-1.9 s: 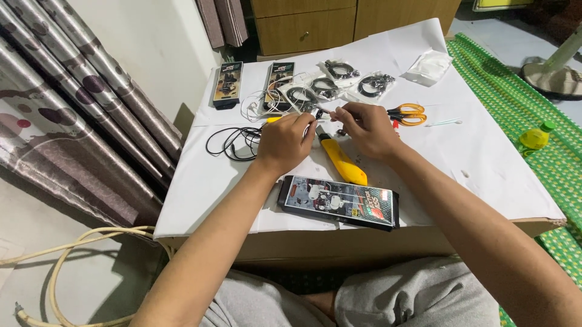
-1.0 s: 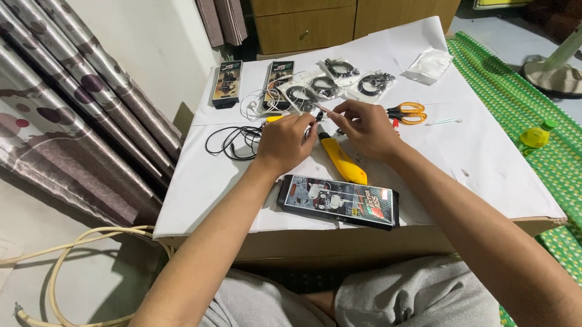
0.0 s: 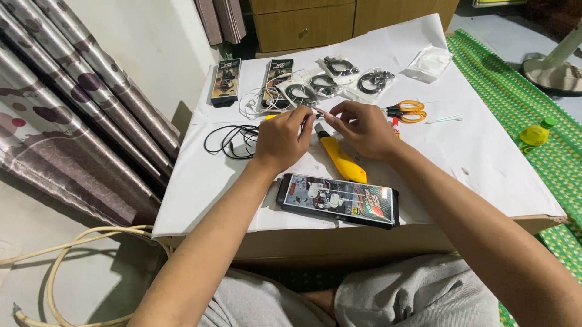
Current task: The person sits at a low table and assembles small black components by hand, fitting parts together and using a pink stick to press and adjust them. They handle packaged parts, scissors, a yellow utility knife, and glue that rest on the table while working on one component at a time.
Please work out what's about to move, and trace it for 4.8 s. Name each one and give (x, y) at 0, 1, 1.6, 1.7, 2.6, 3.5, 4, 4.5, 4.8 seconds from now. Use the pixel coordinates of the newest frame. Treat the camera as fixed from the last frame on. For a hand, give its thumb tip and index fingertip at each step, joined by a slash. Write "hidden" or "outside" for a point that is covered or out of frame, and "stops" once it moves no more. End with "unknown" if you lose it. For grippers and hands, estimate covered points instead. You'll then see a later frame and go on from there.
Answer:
pink stick tool: (325, 114) (323, 115) (325, 119) (325, 119) (324, 104) (319, 104) (316, 111) (323, 105) (327, 101)
left hand: (312, 119)/(311, 114) (312, 112)/(308, 102) (317, 120)/(315, 111) (316, 119)/(314, 110) (308, 112)/(308, 110) stops
right hand: (331, 121)/(329, 118) (331, 125)/(329, 123) (331, 125)/(329, 127) (331, 125)/(329, 127) (330, 110)/(331, 116) (322, 115)/(319, 115) (321, 115)/(320, 121) (328, 108)/(329, 118) (329, 106)/(331, 116)

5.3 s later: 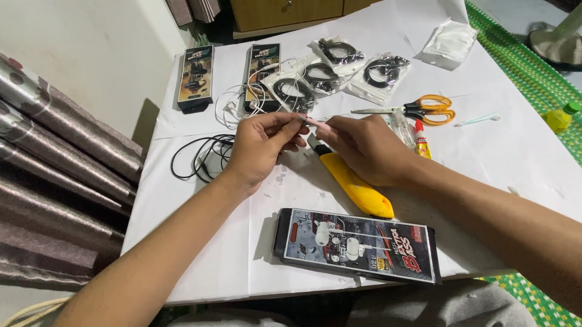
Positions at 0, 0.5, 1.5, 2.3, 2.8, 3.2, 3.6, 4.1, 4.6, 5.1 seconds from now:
small black earbud with cable: (305, 121) (304, 121) (309, 123) (309, 125) (314, 131) (321, 139) (308, 128) (312, 134) (315, 137) (312, 131)
left hand: (301, 120)/(305, 117) (298, 118)/(303, 118) (301, 117)/(305, 121) (305, 113)/(308, 126) (311, 119)/(313, 132) (323, 131)/(320, 140) (303, 117)/(306, 125) (313, 123)/(309, 127) (318, 126)/(315, 139) (313, 121)/(310, 136)
right hand: (324, 132)/(322, 143) (326, 131)/(324, 145) (329, 128)/(329, 156) (326, 128)/(323, 158) (329, 128)/(328, 163) (329, 126)/(330, 164) (328, 129)/(331, 168) (330, 131)/(329, 166) (328, 133)/(326, 163) (327, 132)/(328, 167)

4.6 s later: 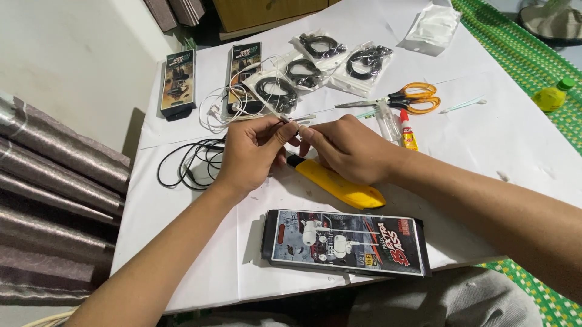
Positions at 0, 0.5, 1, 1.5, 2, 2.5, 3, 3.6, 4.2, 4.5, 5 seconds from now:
small black earbud with cable: (297, 133) (293, 127) (290, 126) (296, 127) (296, 126) (295, 126) (288, 123) stops
left hand: (298, 122)/(297, 135) (293, 117)/(292, 133) (288, 116)/(292, 127) (295, 118)/(294, 133) (294, 118)/(295, 130) (295, 117)/(294, 134) (287, 114)/(287, 127) (285, 116)/(290, 127) (273, 111)/(281, 128) (284, 116)/(291, 135) (282, 113)/(289, 121)
right hand: (308, 128)/(310, 159) (307, 128)/(312, 163) (308, 126)/(313, 164) (308, 127)/(313, 163) (307, 124)/(314, 163) (306, 125)/(310, 159) (305, 126)/(308, 158) (305, 127)/(307, 159) (303, 129)/(306, 160) (303, 131)/(303, 152) (305, 135)/(301, 144)

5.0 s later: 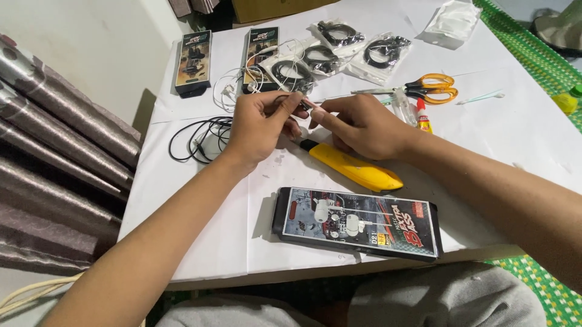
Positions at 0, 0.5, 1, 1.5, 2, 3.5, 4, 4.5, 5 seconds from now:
small black earbud with cable: (303, 106) (308, 110) (306, 109) (305, 110) (308, 115) (309, 117) (309, 114) (301, 102) (305, 99)
pink stick tool: (311, 104) (315, 107) (314, 107) (314, 108) (317, 111) (318, 112) (318, 111) (313, 105) (320, 94)
left hand: (300, 93)/(306, 102) (311, 104)/(309, 105) (307, 99)/(305, 99) (310, 100)/(306, 105) (313, 108)/(310, 113) (312, 110)/(309, 117) (311, 105)/(306, 110) (299, 92)/(297, 95) (304, 100)/(298, 99)
right hand: (321, 116)/(316, 127) (320, 115)/(313, 125) (317, 116)/(312, 127) (316, 117)/(311, 129) (316, 116)/(313, 130) (319, 119)/(316, 132) (319, 117)/(316, 133) (321, 113)/(320, 134) (336, 93)/(314, 122)

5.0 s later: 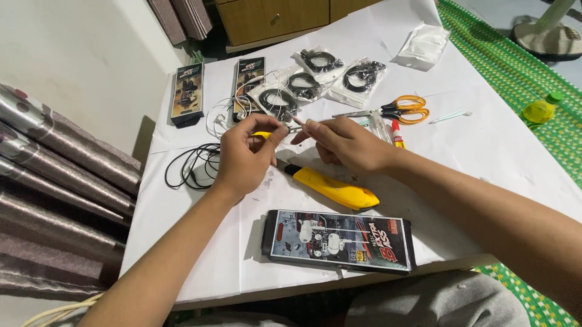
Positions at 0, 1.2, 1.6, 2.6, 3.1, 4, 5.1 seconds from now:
left hand: (286, 129)/(281, 127) (285, 135)/(284, 127) (286, 134)/(282, 130) (280, 129)/(276, 122) (286, 136)/(283, 126) (279, 126)/(278, 130) (281, 131)/(284, 140)
right hand: (314, 122)/(297, 148) (308, 132)/(305, 142) (307, 135)/(303, 124) (311, 130)/(302, 132) (314, 126)/(312, 149) (310, 125)/(320, 148) (309, 127)/(314, 151)

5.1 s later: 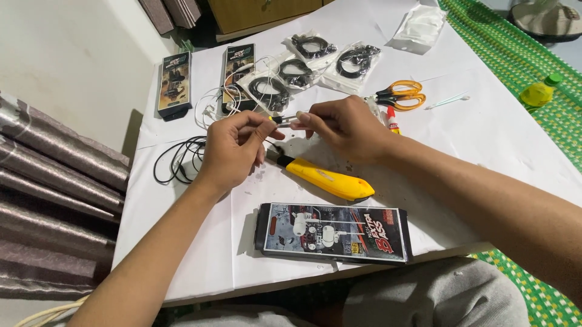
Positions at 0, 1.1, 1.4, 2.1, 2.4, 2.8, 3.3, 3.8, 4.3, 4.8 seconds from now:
small black earbud with cable: (276, 123) (280, 136) (286, 136) (291, 138) (286, 135) (278, 127) (275, 126) (275, 128) (277, 129) (278, 132)
pink stick tool: (294, 122) (297, 133) (313, 132) (306, 133) (295, 131) (288, 126) (284, 125) (285, 130) stops
left hand: (271, 119)/(275, 129) (280, 139)/(280, 133) (282, 144)/(283, 129) (286, 138)/(283, 135) (284, 133)/(282, 131) (276, 123)/(271, 123) (273, 119)/(270, 123) (272, 121)/(268, 126) (277, 127)/(275, 132) (278, 127)/(276, 131)
right hand: (300, 115)/(306, 140) (302, 121)/(313, 142) (304, 137)/(321, 146) (306, 138)/(309, 139) (304, 137)/(289, 128) (300, 135)/(282, 123) (295, 137)/(281, 122) (293, 140)/(287, 135) (292, 138)/(293, 143) (295, 142)/(298, 149)

